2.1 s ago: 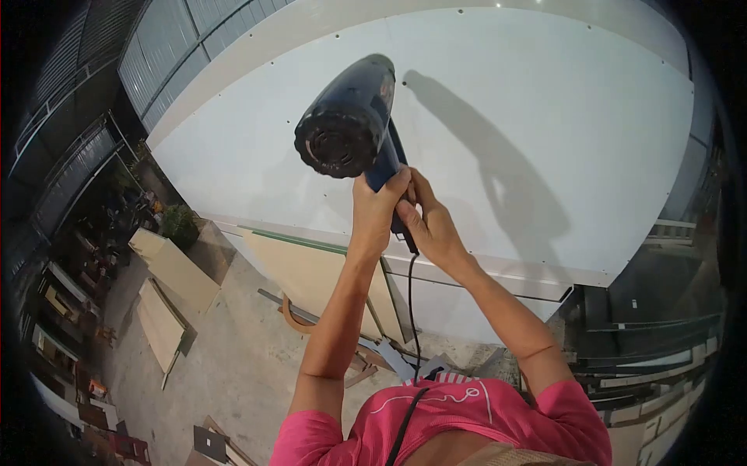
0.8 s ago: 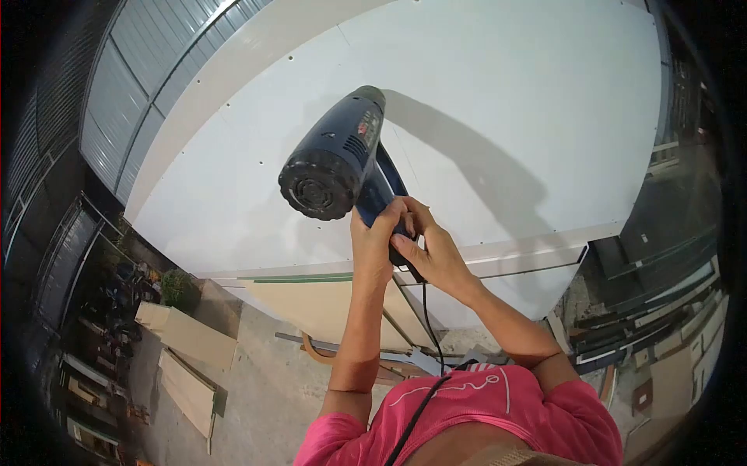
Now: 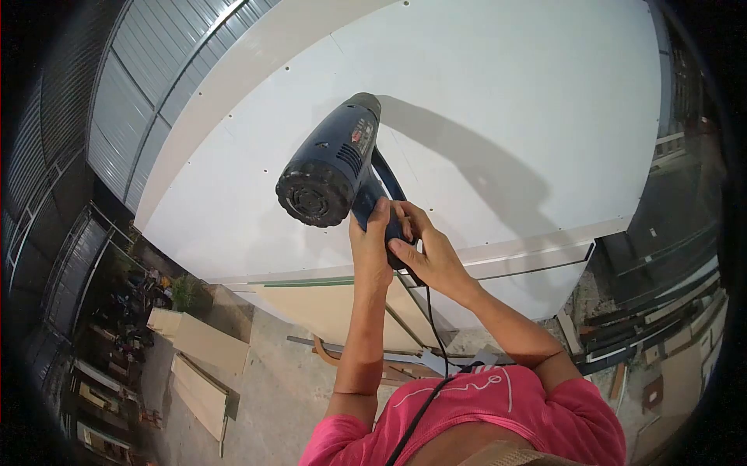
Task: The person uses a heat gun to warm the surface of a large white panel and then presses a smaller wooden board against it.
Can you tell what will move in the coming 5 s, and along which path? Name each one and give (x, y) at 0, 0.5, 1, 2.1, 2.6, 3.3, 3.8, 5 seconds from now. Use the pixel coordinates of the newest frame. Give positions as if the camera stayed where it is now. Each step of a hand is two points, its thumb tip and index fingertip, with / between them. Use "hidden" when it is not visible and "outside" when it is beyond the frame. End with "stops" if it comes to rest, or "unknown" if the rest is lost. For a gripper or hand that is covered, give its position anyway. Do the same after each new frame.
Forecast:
blue corded heat gun: (340, 163) (307, 179) (202, 188) (196, 187) (199, 190) (227, 237) (229, 236) (244, 234)
left hand: (379, 200)/(380, 186) (346, 209)/(355, 219) (232, 200)/(242, 203) (218, 202)/(228, 200) (221, 208)/(234, 207) (250, 254)/(259, 257) (256, 255)/(260, 253) (262, 244)/(268, 244)
right hand: (389, 242)/(401, 207) (359, 250)/(369, 209) (249, 237)/(262, 200) (230, 234)/(246, 202) (235, 238)/(250, 207) (237, 389)/(223, 377) (227, 358)/(221, 345) (280, 284)/(292, 260)

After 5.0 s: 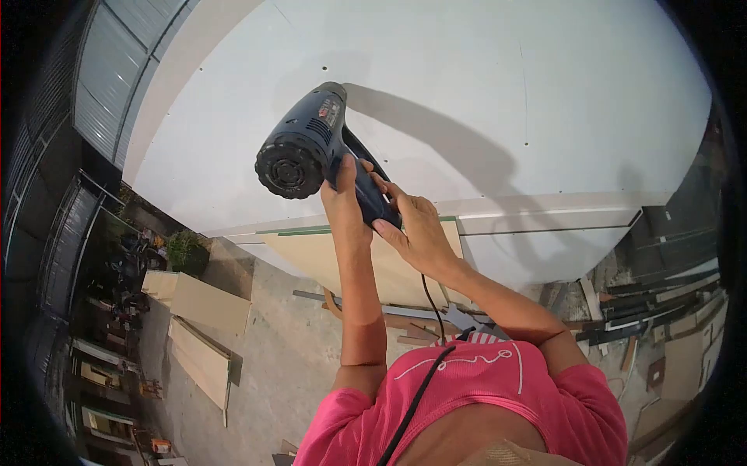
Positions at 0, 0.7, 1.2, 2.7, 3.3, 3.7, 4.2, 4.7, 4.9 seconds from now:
blue corded heat gun: (313, 142) (367, 205) (371, 201) (473, 200) (527, 188) (531, 188) (530, 190) (539, 238) (517, 271)
left hand: (349, 158)/(353, 160) (394, 216)/(399, 221) (397, 210)/(402, 215) (501, 223)/(503, 233) (558, 212)/(560, 225) (561, 213)/(560, 219) (559, 217)/(556, 224) (561, 261)/(552, 255) (544, 292)/(519, 280)
right hand: (376, 224)/(389, 187) (418, 278)/(427, 239) (420, 270)/(429, 236) (488, 287)/(508, 246) (549, 276)/(554, 236) (555, 276)/(557, 236) (548, 279)/(557, 236) (561, 315)/(561, 275) (543, 344)/(541, 301)

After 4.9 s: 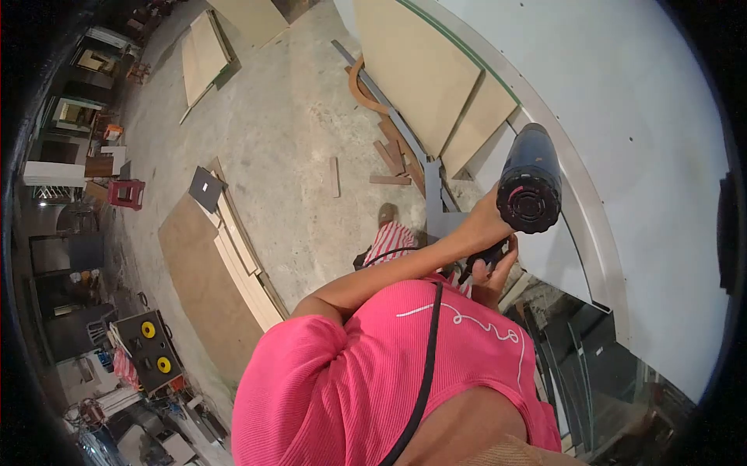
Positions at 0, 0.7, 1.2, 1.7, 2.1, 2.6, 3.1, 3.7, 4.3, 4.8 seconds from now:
blue corded heat gun: (529, 182) (334, 48) outside hidden hidden hidden hidden hidden hidden hidden
left hand: (528, 224)/(523, 190) (334, 76)/(340, 76) outside unknown
right hand: (478, 259)/(512, 231) (308, 120)/(348, 94) (331, 7)/outside unknown

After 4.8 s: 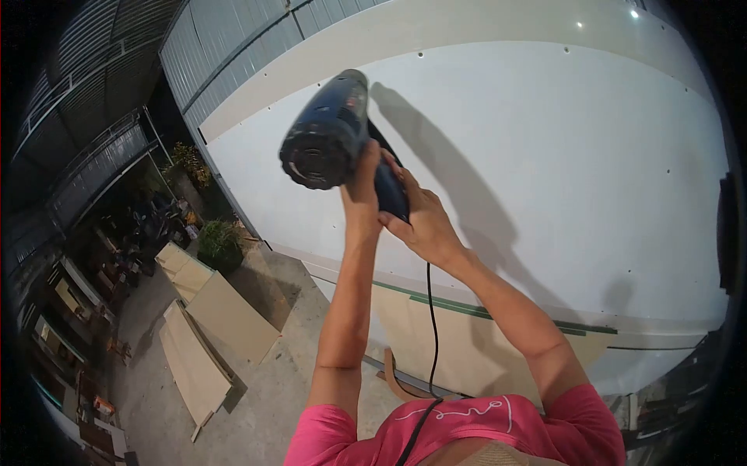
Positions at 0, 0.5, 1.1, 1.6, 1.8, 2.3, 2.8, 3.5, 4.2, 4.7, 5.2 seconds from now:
blue corded heat gun: (335, 132) (299, 126) (303, 131) (407, 273) (436, 315) (461, 317) (474, 319) (545, 341) (590, 358) (600, 352) (625, 330)
left hand: (373, 143)/(378, 147) (324, 129)/(330, 134) (332, 136)/(339, 142) (440, 292)/(436, 286) (462, 330)/(458, 329) (482, 324)/(477, 326) (493, 328)/(494, 331) (564, 352)/(564, 356) (596, 386)/(593, 381) (607, 378)/(602, 376) (631, 367)/(630, 359)
right hand: (381, 219)/(405, 169) (345, 190)/(362, 155) (349, 195)/(363, 160) (431, 334)/(435, 287) (462, 370)/(465, 331) (482, 368)/(489, 338) (497, 371)/(502, 342) (555, 394)/(562, 366) (575, 414)/(590, 382) (584, 409)/(600, 378) (607, 394)/(619, 360)

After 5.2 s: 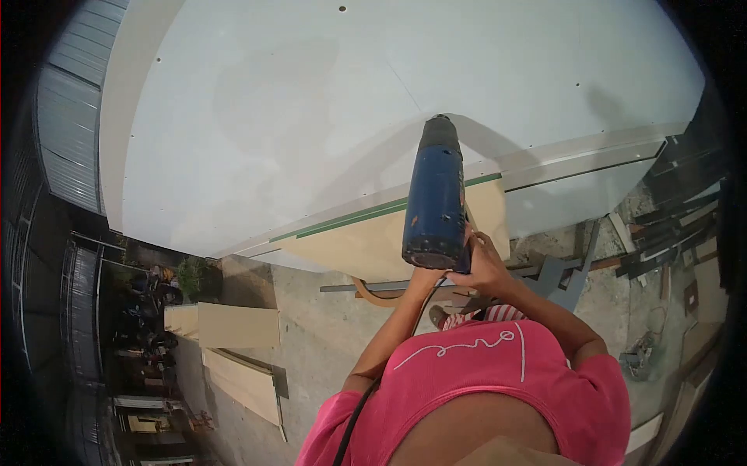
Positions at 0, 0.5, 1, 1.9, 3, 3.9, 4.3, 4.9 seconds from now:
blue corded heat gun: (437, 198) (427, 193) (430, 191) (365, 96) (228, 262) (158, 280) (138, 241) (127, 234)
left hand: (466, 241)/(464, 229) (456, 225)/(454, 222) (458, 233)/(458, 219) (407, 154)/(402, 133) (252, 293)/(232, 276) (183, 312)/(163, 289) (229, 287)/(213, 266) (242, 280)/(246, 276)
right hand: (450, 278)/(456, 232) (443, 274)/(454, 227) (442, 275)/(454, 227) (398, 214)/(400, 162) (282, 309)/(281, 291) (174, 307)/(175, 292) (149, 268)/(149, 241) (139, 250)/(143, 238)

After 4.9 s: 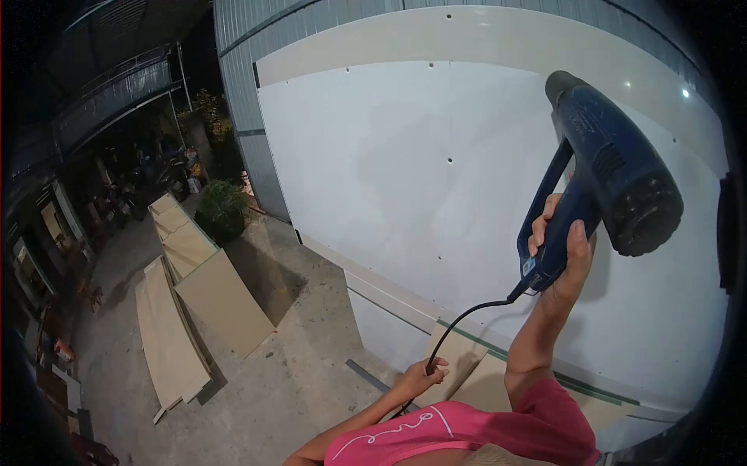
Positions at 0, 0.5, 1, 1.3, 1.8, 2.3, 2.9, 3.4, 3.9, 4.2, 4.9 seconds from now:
blue corded heat gun: (605, 169) (583, 157) (501, 55) (485, 49) (465, 93) (396, 118) (391, 155) (410, 229) (410, 236) (405, 296) (412, 306)
left hand: (446, 371)/(445, 365) (432, 353)/(437, 353) (410, 331)/(416, 330) (413, 334)/(419, 333) (413, 354)/(418, 352) (415, 368)/(418, 366) (406, 379)/(410, 376) (370, 400)/(374, 400) (369, 400)/(374, 402) (361, 406)/(366, 408) (378, 404)/(381, 407)
right hand: (575, 219)/(556, 202) (546, 200)/(546, 164) (492, 97)/(476, 81) (480, 86)/(464, 91) (449, 158)/(451, 140) (400, 169)/(423, 139) (395, 206)/(420, 172) (400, 278)/(430, 246) (401, 287)/(428, 253) (396, 338)/(418, 309) (409, 345)/(429, 318)

